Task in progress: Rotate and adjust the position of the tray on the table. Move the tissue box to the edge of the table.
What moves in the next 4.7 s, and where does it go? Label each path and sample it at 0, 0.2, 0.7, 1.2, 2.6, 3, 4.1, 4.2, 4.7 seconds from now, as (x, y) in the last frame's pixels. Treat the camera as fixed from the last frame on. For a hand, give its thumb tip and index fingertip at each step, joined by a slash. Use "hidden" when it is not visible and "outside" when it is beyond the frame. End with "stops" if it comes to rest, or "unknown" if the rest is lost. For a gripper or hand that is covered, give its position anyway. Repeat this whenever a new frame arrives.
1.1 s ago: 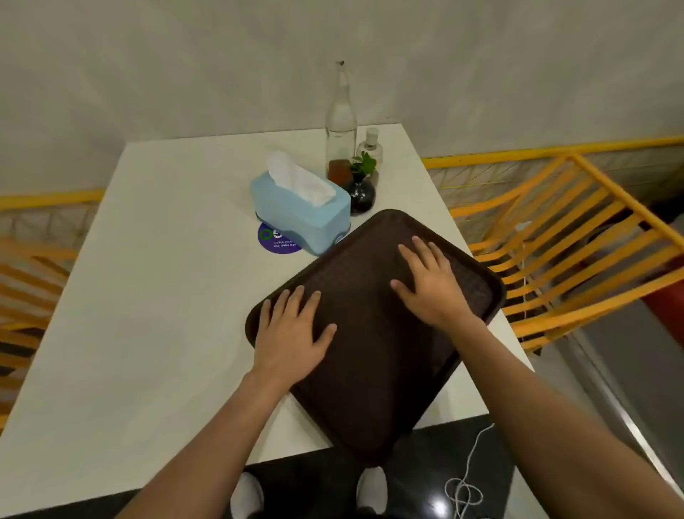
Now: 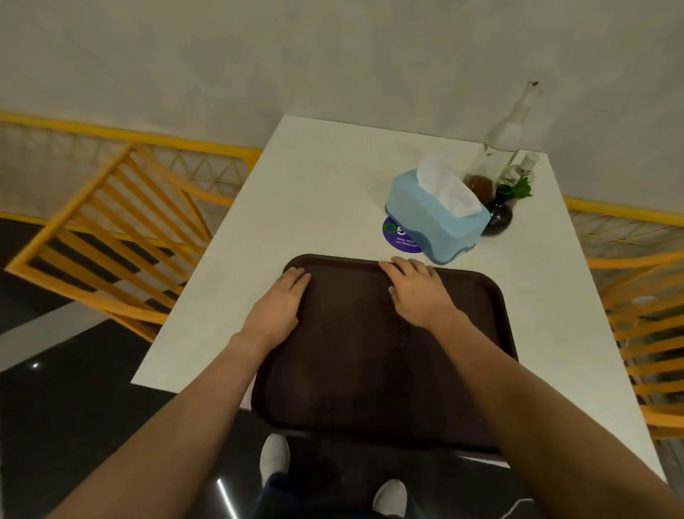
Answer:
dark brown plastic tray: (385, 348) (365, 346) (328, 319) (312, 302) (298, 251) (299, 251) (291, 243) stops
left hand: (285, 308)/(304, 267) (284, 286)/(301, 254) (272, 306)/(265, 276) (241, 289)/(244, 258) (227, 227)/(230, 212) (229, 226)/(232, 211) (401, 218)/(389, 173) (411, 216)/(398, 168) (417, 214)/(406, 174)
right hand: (393, 286)/(384, 259) (389, 273)/(377, 249) (381, 261)/(380, 240) (374, 272)/(382, 258) (356, 258)/(370, 236) (359, 258)/(373, 236) (432, 231)/(499, 210) (434, 231)/(492, 206) (443, 235)/(484, 217)

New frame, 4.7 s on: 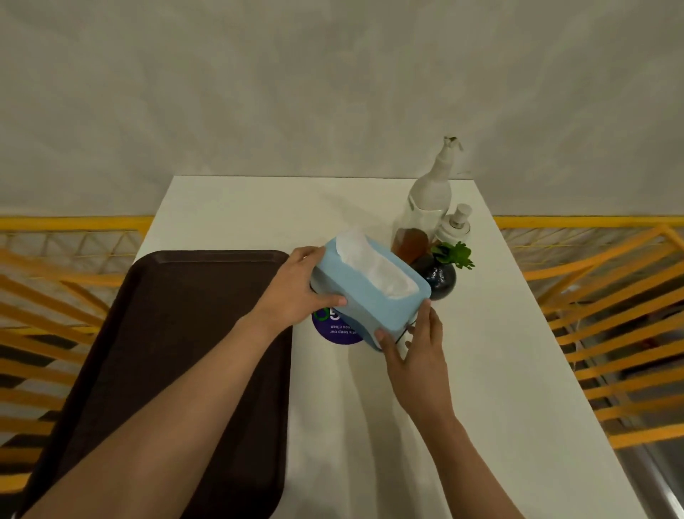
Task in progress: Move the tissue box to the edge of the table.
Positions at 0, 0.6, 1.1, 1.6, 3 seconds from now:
light blue tissue box: (370, 289) (351, 249) (312, 212) (224, 204) (213, 176)
left hand: (346, 301)/(325, 247) (326, 259)/(312, 215) (280, 209)/(264, 186) (197, 212)/(165, 189) (175, 185)/(165, 173)
right hand: (380, 327)/(424, 294) (357, 282)/(400, 255) (325, 229)/(347, 202) (233, 210)/(252, 180) (227, 180)/(240, 160)

